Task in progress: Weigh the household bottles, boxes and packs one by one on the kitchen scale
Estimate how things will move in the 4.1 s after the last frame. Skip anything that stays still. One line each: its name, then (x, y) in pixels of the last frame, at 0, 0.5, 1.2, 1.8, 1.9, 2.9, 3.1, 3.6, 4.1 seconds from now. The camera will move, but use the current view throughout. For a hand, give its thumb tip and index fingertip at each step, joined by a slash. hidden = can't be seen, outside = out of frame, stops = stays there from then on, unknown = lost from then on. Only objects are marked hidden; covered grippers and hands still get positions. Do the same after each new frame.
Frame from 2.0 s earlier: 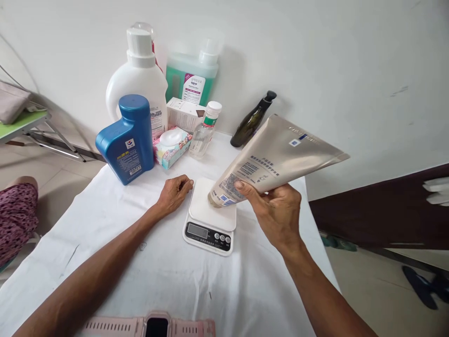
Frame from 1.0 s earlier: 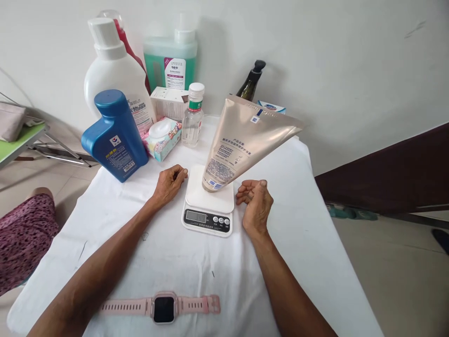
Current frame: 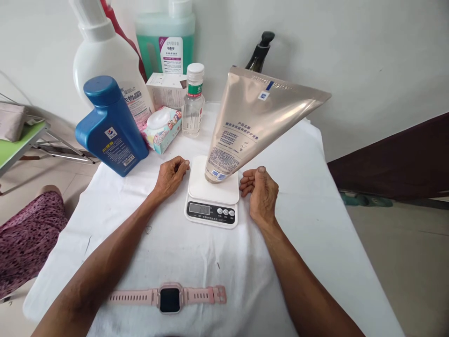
beige squeeze tube: (249, 124) (249, 124) (249, 124) (253, 121) (248, 123) (261, 85) (255, 87) (257, 83) (252, 84)
right hand: (264, 166)/(243, 177) (261, 166)/(243, 177) (260, 167)/(243, 177) (213, 168)/(230, 153) (208, 166)/(221, 159) (229, 113)/(243, 111) (227, 121)/(242, 117) (226, 126)/(238, 123) (223, 125)/(240, 120)

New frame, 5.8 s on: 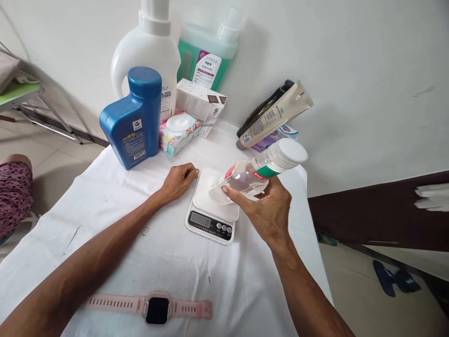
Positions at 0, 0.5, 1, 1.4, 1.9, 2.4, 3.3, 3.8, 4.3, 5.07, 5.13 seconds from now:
clear water bottle with green label: (253, 175) (250, 175) (251, 171) (251, 171) (251, 171) (251, 171) (299, 146) (282, 133) stops
right hand: (224, 185)/(244, 171) (267, 185)/(256, 177) (291, 202)/(257, 198) (287, 200)/(257, 200) (284, 199)/(254, 201) (256, 207)/(267, 187) (275, 148)/(294, 151) (261, 143)/(283, 143) (258, 153)/(278, 152) (202, 113)/(219, 100) (203, 114)/(219, 102)

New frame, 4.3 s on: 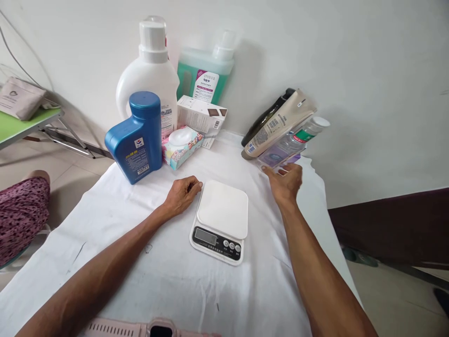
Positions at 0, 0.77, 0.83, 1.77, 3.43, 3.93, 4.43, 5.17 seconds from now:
white cardboard box: (201, 118) (202, 118) (201, 117) hidden (251, 191) stops
left hand: (202, 183)/(198, 193) (200, 184)/(197, 194) (200, 184)/(197, 194) (200, 184)/(197, 194) (193, 175)/(193, 186) (197, 177)/(193, 189) stops
right hand: (265, 164)/(286, 163) (203, 126)/(220, 113) (204, 127)/(220, 114) unknown

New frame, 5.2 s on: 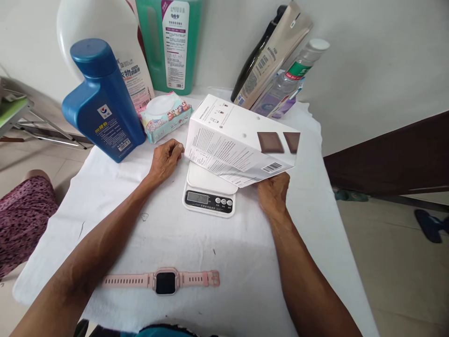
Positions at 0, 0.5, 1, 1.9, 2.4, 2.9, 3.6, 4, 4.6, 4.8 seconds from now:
white cardboard box: (237, 143) (237, 143) (277, 132) (339, 116) (324, 89) (320, 96) stops
colorful wet wipes pack: (166, 117) (166, 117) (166, 117) (166, 117) (166, 117) (166, 117) (159, 124) (173, 125) (198, 113) (218, 121)
right hand: (254, 169)/(255, 172) (287, 167)/(264, 151) unknown

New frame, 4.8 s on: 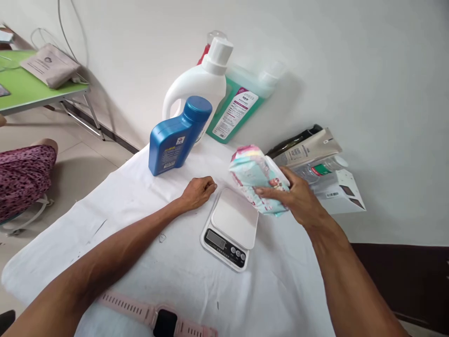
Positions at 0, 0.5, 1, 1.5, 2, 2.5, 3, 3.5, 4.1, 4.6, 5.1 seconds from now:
colorful wet wipes pack: (260, 180) (243, 209) (244, 210) (244, 210) (244, 210) (244, 210) (236, 205) (241, 207) (309, 219) (307, 210) (329, 224)
left hand: (215, 186)/(211, 192) (216, 185)/(212, 192) (217, 185)/(213, 192) (218, 186)/(213, 192) stops
right hand: (254, 189)/(261, 176) (246, 224)/(260, 207) (301, 238)/(288, 239) (286, 234)/(275, 239) (281, 233)/(273, 241) (291, 237)/(284, 236) (239, 233)/(262, 181) (247, 225)/(253, 195) (310, 215)/(333, 211) (293, 207)/(318, 200) (285, 203)/(275, 208)

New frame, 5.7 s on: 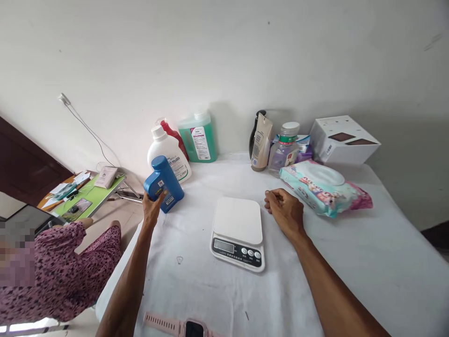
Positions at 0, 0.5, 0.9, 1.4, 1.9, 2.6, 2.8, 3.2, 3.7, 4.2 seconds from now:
blue plastic bottle: (163, 184) (169, 190) (218, 179) (241, 187) stops
left hand: (166, 191)/(158, 189) (172, 195)/(165, 191) (217, 200)/(212, 189) (240, 207)/(232, 195) (194, 184)/(219, 190) (212, 192)/(211, 200) stops
right hand: (266, 192)/(266, 199) (265, 192)/(266, 199) (265, 192)/(265, 199) (267, 193)/(267, 199) (266, 193)/(267, 200) (267, 197)/(268, 202) (267, 198)/(269, 202) (267, 198)/(267, 202) (263, 244)/(266, 267) outside

